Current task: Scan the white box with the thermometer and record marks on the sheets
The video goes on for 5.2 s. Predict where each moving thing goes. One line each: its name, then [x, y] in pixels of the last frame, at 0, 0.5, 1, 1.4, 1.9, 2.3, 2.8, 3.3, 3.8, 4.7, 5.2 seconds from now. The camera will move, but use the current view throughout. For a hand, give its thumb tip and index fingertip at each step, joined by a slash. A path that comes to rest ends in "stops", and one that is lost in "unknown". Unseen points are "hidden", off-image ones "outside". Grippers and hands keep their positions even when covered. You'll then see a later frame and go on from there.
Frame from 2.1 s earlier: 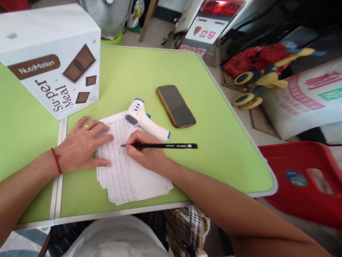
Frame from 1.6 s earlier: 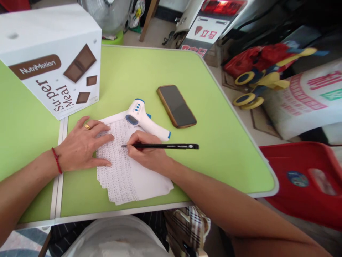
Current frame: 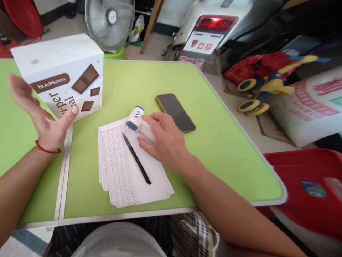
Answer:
white NutriMotion box: [63, 77] [66, 80] [105, 103] [109, 106] [109, 106] [109, 106] [109, 106] [109, 106] [110, 110] [110, 110] [108, 102]
white and blue infrared thermometer: [142, 126] [143, 122] [139, 134] [133, 151] [133, 152] [134, 152] [134, 151] [134, 151] [133, 152] [133, 152] [136, 153]
left hand: [75, 108]/[15, 68] [79, 108]/[57, 91] [104, 131]/[96, 117] [108, 133]/[101, 118] [108, 134]/[100, 119] [109, 134]/[100, 117] [108, 133]/[100, 118] [108, 134]/[100, 117] [107, 135]/[98, 118] [106, 136]/[97, 119] [104, 135]/[94, 119]
right hand: [140, 136]/[137, 122] [141, 131]/[146, 120] unknown

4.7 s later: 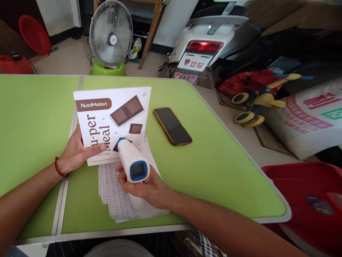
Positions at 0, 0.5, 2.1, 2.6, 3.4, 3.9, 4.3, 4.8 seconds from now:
white NutriMotion box: [112, 124] [111, 116] [74, 93] stops
white and blue infrared thermometer: [134, 164] [137, 166] [152, 141] stops
black pen: hidden hidden [141, 171] [138, 170] [166, 162] [163, 160] [161, 162] [158, 171]
right hand: [117, 187]/[125, 181] [126, 195]/[119, 177] [134, 160]/[130, 156] [137, 159]/[125, 157] [135, 151]/[138, 148] [134, 149]/[134, 155] [134, 151]/[131, 160] [129, 157]/[127, 167]

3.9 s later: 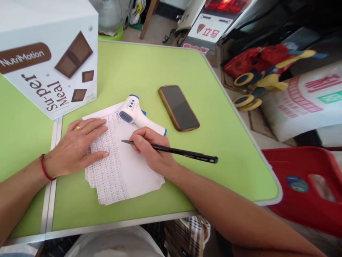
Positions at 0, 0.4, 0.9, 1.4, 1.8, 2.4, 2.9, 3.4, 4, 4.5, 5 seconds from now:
black pen: [169, 151] [167, 154] [164, 167] [161, 142] [151, 163] [155, 159] [151, 162] [150, 160] [150, 159] [152, 161] [154, 162]
left hand: [108, 155]/[110, 129] [112, 166]/[108, 129] [117, 170]/[111, 132] [114, 172]/[111, 143] [117, 176]/[118, 135] [117, 170]/[115, 135] [115, 167]/[115, 136] stops
right hand: [132, 138]/[132, 144] [132, 140]/[128, 151] [128, 149]/[123, 160] [126, 140]/[127, 149] [117, 150]/[120, 156] [119, 148]/[122, 155] [118, 151]/[121, 159] [118, 146]/[122, 155] [117, 149]/[122, 157] [120, 147]/[125, 157] [121, 147]/[127, 157]

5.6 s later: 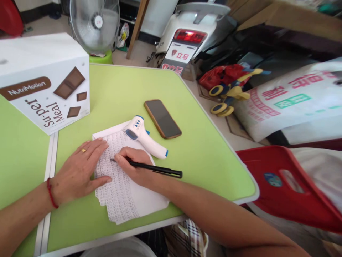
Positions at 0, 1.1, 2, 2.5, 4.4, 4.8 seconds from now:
white NutriMotion box: [45, 81] [45, 81] [45, 81] [45, 81] [90, 119] [96, 121]
white and blue infrared thermometer: [144, 137] [144, 137] [144, 137] [144, 137] [132, 168] [125, 164]
black pen: [146, 167] [146, 170] [148, 169] [153, 166] hidden hidden
left hand: [110, 175]/[109, 147] [111, 176]/[110, 147] [111, 176]/[111, 147] [110, 176]/[110, 147] [90, 146]/[82, 130] [95, 148]/[84, 128]
right hand: [117, 155]/[123, 165] [114, 162]/[119, 171] [116, 159]/[121, 168] [118, 158]/[125, 168] [127, 208]/[118, 188] [117, 192]/[118, 184]

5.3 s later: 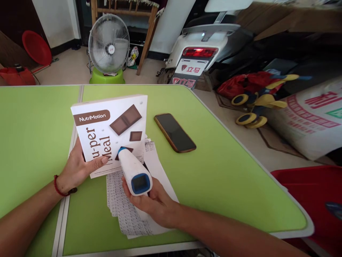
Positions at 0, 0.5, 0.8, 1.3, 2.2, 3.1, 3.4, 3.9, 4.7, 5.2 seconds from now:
white NutriMotion box: [111, 133] [111, 134] [111, 134] [111, 134] [111, 134] [111, 134] [110, 133] [91, 114] [84, 110] [84, 104]
white and blue infrared thermometer: [135, 173] [135, 173] [135, 173] [135, 173] [134, 174] [135, 173] [134, 174] [154, 153] [150, 140] [156, 125]
black pen: [146, 167] [146, 167] [146, 167] [146, 167] [146, 167] [146, 167] [146, 167] [146, 167] [146, 167] [144, 157]
left hand: [110, 157]/[101, 137] [110, 157]/[100, 135] [110, 157]/[101, 136] [109, 157]/[101, 138] [109, 158]/[100, 136] [109, 158]/[100, 135] [109, 158]/[101, 137] [96, 146]/[90, 134] [88, 139]/[85, 134] [84, 149]/[54, 136]

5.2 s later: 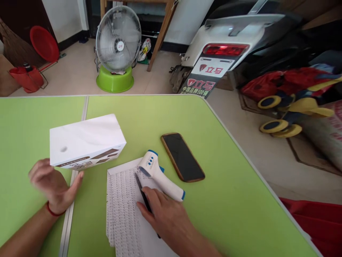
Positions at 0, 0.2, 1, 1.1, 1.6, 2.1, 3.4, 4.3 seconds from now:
black pen: [146, 201] [146, 204] [159, 180] [159, 179] [164, 179] [157, 182] [160, 181] [162, 181]
left hand: [87, 180]/[58, 181] [103, 201]/[103, 197] [131, 203]/[127, 168] [133, 204]/[127, 167] [132, 200]/[126, 168] [131, 201]/[127, 170] stops
right hand: [142, 197]/[141, 192] [144, 194]/[136, 188] [146, 165]/[137, 166] [140, 168]/[137, 167] [141, 175]/[142, 175] [137, 178]/[137, 181] [138, 176]/[138, 181] [141, 177]/[138, 179]

